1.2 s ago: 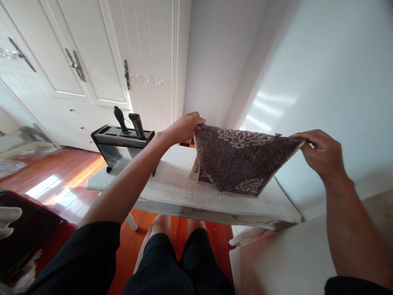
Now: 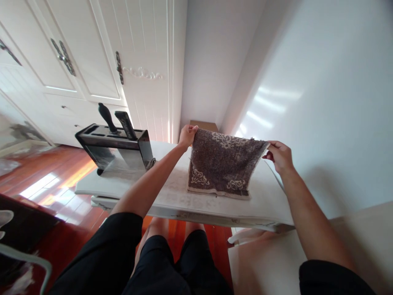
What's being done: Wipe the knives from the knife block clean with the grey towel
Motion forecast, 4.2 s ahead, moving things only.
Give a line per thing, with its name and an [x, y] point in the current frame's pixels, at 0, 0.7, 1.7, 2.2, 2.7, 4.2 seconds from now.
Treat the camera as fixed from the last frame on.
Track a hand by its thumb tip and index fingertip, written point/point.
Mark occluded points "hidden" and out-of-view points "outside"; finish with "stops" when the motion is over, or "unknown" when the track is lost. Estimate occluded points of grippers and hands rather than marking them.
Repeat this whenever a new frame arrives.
grey-brown patterned towel: [223, 162] [218, 167] [219, 177] stops
left hand: [196, 127]/[195, 130] [197, 134]/[198, 137] [190, 185]/[192, 186] [186, 188]/[188, 184] [192, 189]/[191, 189] [191, 192]/[196, 182]
right hand: [262, 145]/[265, 143] [245, 154]/[247, 151] [250, 191]/[247, 189] [248, 197]/[245, 191] [235, 196]/[231, 188] [233, 196]/[230, 186]

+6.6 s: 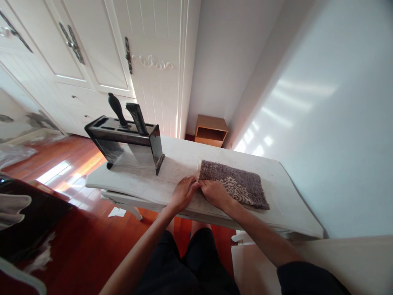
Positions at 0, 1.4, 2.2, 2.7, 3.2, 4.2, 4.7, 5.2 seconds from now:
grey-brown patterned towel: [233, 184] [227, 189] [231, 192] [237, 191] [239, 186] hidden hidden [287, 191]
left hand: [197, 184]/[198, 179] [193, 214]/[201, 194] [218, 180]/[216, 167] [233, 166]/[230, 160] [219, 179]/[222, 172] [177, 177]/[179, 181] [111, 160]/[122, 172] [117, 155]/[118, 157]
right hand: [202, 188]/[199, 186] [206, 205]/[206, 205] [253, 188]/[249, 187] [258, 187]/[262, 183] [220, 201]/[224, 179] unknown

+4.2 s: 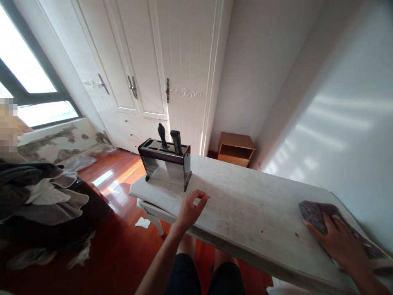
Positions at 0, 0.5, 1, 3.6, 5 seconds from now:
black knife block with knives: [166, 164] [166, 164] [166, 164] [332, 209] [344, 205]
left hand: [207, 196]/[208, 200] [156, 174]/[162, 185] [159, 170]/[159, 172] [298, 198]/[289, 183] [226, 204]/[226, 202]

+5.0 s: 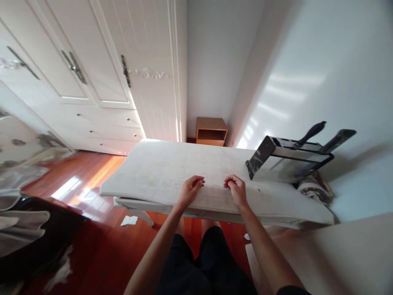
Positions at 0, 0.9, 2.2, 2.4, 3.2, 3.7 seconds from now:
left hand: [203, 181]/[204, 179] [185, 184]/[189, 186] [186, 182]/[189, 183] [185, 181]/[188, 182] [184, 178]/[186, 178] [188, 178]/[190, 178]
right hand: [229, 182]/[226, 181] [216, 184]/[211, 183] [215, 186]/[209, 185] [215, 186]/[209, 185] [215, 186]/[209, 185] [238, 188]/[235, 189]

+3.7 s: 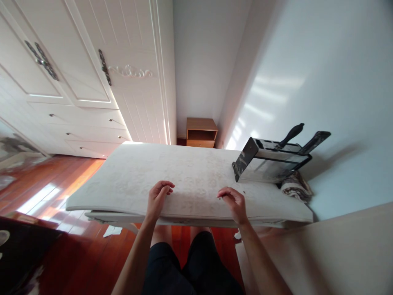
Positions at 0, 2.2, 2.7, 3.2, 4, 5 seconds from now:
grey-brown patterned towel: [296, 187] [296, 187] [296, 187] [296, 187] [296, 187] [250, 178]
black knife block with knives: [270, 162] [144, 153] [114, 162] [113, 160] [109, 159] [109, 159]
left hand: [170, 185]/[172, 185] [116, 161]/[119, 133] [82, 161]/[90, 150] [72, 163]/[81, 151] [180, 182]/[182, 184] [204, 188]/[206, 188]
right hand: [223, 193]/[219, 195] [181, 133]/[175, 136] [147, 140]/[145, 141] [148, 145]/[148, 144] [252, 170]/[249, 169] [236, 186]/[244, 173]

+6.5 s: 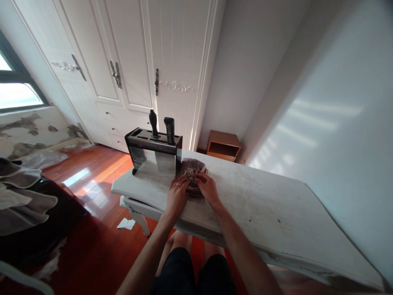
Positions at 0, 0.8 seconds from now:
left hand: [181, 189]/[190, 182] [212, 207]/[219, 209]
right hand: [195, 180]/[194, 176] [248, 188]/[245, 187]

